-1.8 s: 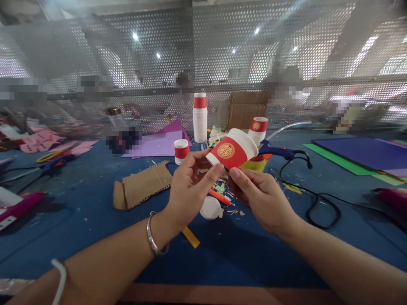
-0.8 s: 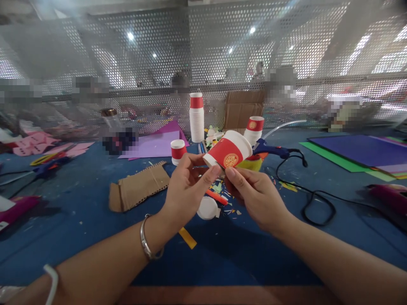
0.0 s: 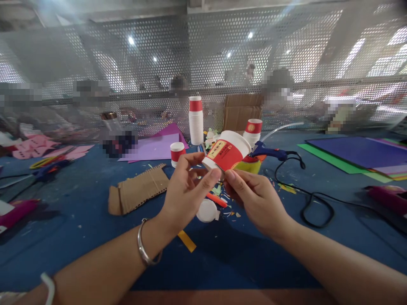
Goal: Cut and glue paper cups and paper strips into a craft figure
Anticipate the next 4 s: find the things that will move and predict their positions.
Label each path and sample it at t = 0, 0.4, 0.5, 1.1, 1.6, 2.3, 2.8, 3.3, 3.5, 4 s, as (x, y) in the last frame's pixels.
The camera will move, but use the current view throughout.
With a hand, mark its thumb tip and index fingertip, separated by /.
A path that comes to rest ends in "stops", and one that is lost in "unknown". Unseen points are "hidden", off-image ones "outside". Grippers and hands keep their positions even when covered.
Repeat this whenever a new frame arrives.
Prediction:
red and white paper cup: (227, 152) (228, 155) (227, 156) (227, 154) (228, 156) (226, 153) (217, 156) (217, 161) (217, 157) (212, 153)
left hand: (219, 173)/(209, 161) (222, 180)/(212, 169) (222, 184)/(212, 170) (222, 173)/(211, 164) (223, 183)/(213, 167) (220, 174)/(209, 165) (214, 170)/(200, 158) (210, 174)/(202, 159) (213, 174)/(201, 157) (212, 169)/(195, 156)
right hand: (224, 171)/(232, 196) (224, 174)/(232, 198) (223, 174)/(233, 199) (223, 171)/(232, 196) (222, 173)/(232, 197) (224, 172)/(231, 197) (226, 169)/(231, 192) (227, 168)/(229, 183) (221, 171)/(223, 191) (220, 171)/(220, 192)

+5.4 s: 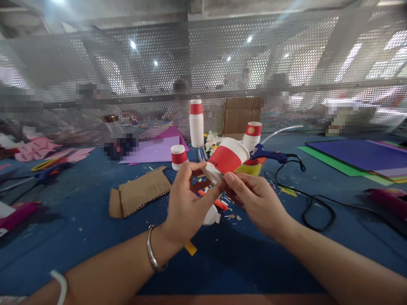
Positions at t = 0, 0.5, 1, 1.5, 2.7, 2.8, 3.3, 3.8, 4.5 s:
red and white paper cup: (227, 158) (227, 158) (226, 158) (224, 159) (226, 163) (227, 162) (226, 162) (222, 162) (216, 158)
left hand: (225, 186)/(211, 170) (220, 175)/(209, 167) (219, 174)/(207, 168) (220, 176)/(207, 170) (216, 170)/(208, 163) (216, 168)/(211, 166) (218, 173)/(211, 167) (217, 173)/(209, 163) (215, 173)/(206, 160)
right hand: (224, 173)/(226, 196) (224, 172)/(233, 196) (222, 173)/(233, 197) (222, 174)/(233, 196) (223, 172)/(232, 196) (223, 172)/(232, 196) (222, 175)/(234, 198) (221, 175)/(231, 195) (221, 176)/(235, 198)

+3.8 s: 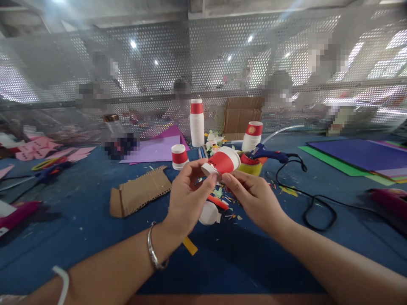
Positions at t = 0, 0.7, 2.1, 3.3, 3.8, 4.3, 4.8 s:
red and white paper cup: (223, 162) (217, 157) (226, 167) (222, 188) (223, 191) (217, 191) (212, 175)
white paper cup base: hidden hidden (209, 176) (212, 174) (224, 175) (226, 181) (222, 190)
small metal cutting tool: hidden (220, 180) hidden (235, 163) (237, 167) (233, 172) (229, 177)
left hand: (218, 173)/(210, 162) (216, 173)/(207, 159) (218, 174)/(211, 172) (222, 182)/(214, 160) (229, 193)/(224, 163) (230, 198)/(229, 179) (239, 217)/(239, 190)
right hand: (222, 174)/(231, 194) (222, 175)/(235, 197) (223, 175)/(235, 197) (227, 168)/(233, 183) (225, 178)/(230, 183) (222, 185)/(221, 185) (222, 186)/(228, 191)

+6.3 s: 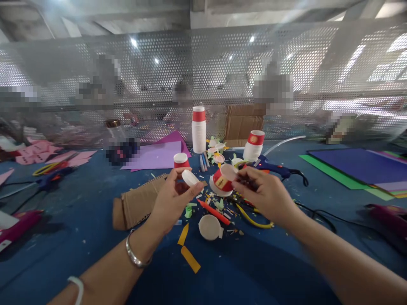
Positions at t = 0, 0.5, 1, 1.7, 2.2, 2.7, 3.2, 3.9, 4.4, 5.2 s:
red and white paper cup: (223, 180) (260, 128) (255, 137) stops
white paper cup base: (191, 179) (196, 184) (201, 189) (216, 200) (210, 197) (214, 202) (214, 202) (213, 199) (212, 195) (204, 187)
small metal cutting tool: (242, 175) hidden hidden (231, 191) (221, 189) (223, 191) (223, 190) (228, 189) (230, 190) (222, 191)
left hand: (204, 182)/(193, 171) (209, 191)/(196, 175) (215, 200)/(202, 182) (230, 220)/(213, 191) (225, 211)/(205, 187) (229, 218)/(209, 194) (228, 219)/(208, 194) (229, 221)/(210, 193) (223, 214)/(211, 189) (212, 203)/(206, 178)
right hand: (234, 182)/(237, 186) (263, 120)/(267, 125) (255, 120)/(254, 122) (219, 190)/(224, 200) (220, 191)/(225, 203) (223, 193)/(231, 209) (222, 194)/(231, 208) (225, 190)/(239, 209) (220, 193)/(231, 203) (220, 195)/(227, 207)

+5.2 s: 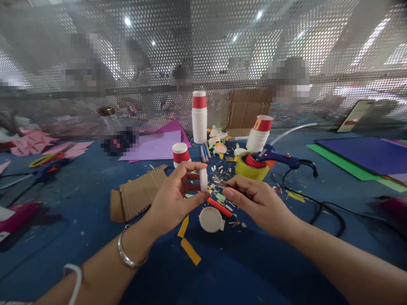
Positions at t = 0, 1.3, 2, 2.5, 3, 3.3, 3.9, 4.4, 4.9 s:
white paper cup base: (203, 180) (205, 181) (208, 186) (208, 188) (205, 185) (212, 208) (209, 213) (213, 219) (211, 198)
small metal cutting tool: (224, 184) (223, 187) (225, 188) (224, 190) (224, 186) (230, 195) (236, 199) (233, 195) (228, 195)
left hand: (212, 197)/(206, 170) (211, 196)/(210, 169) (208, 200)/(218, 177) (209, 201)/(221, 180) (209, 189)/(211, 178) (220, 194)/(219, 209) (225, 212)/(222, 217) (230, 221)/(220, 228) (218, 199)/(217, 203)
right hand: (222, 188)/(229, 201) (221, 195)/(238, 212) (222, 194)/(244, 209) (222, 196)/(243, 212) (222, 193)/(241, 206) (218, 200)/(229, 204) (216, 207)/(227, 215) (220, 214)/(232, 217) (219, 201)/(227, 205)

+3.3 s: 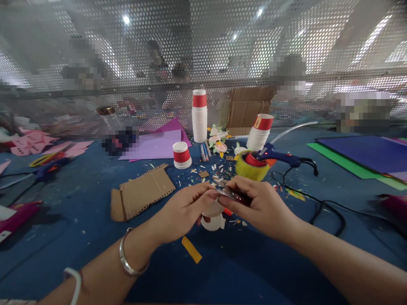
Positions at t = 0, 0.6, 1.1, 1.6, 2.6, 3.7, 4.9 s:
white paper cup base: (212, 206) (209, 211) (213, 217) (211, 196) (213, 202) (212, 205) (211, 194)
left hand: (220, 192)/(219, 207) (226, 210)/(222, 215) (231, 219)/(221, 225) (218, 197)/(217, 201) (221, 203)/(219, 209) (222, 204)/(214, 212) (221, 190)/(211, 180)
right hand: (219, 198)/(229, 202) (217, 205)/(228, 213) (221, 211)/(232, 215) (219, 199)/(227, 203) (223, 204)/(235, 209) (222, 202)/(242, 213) (221, 197)/(225, 197)

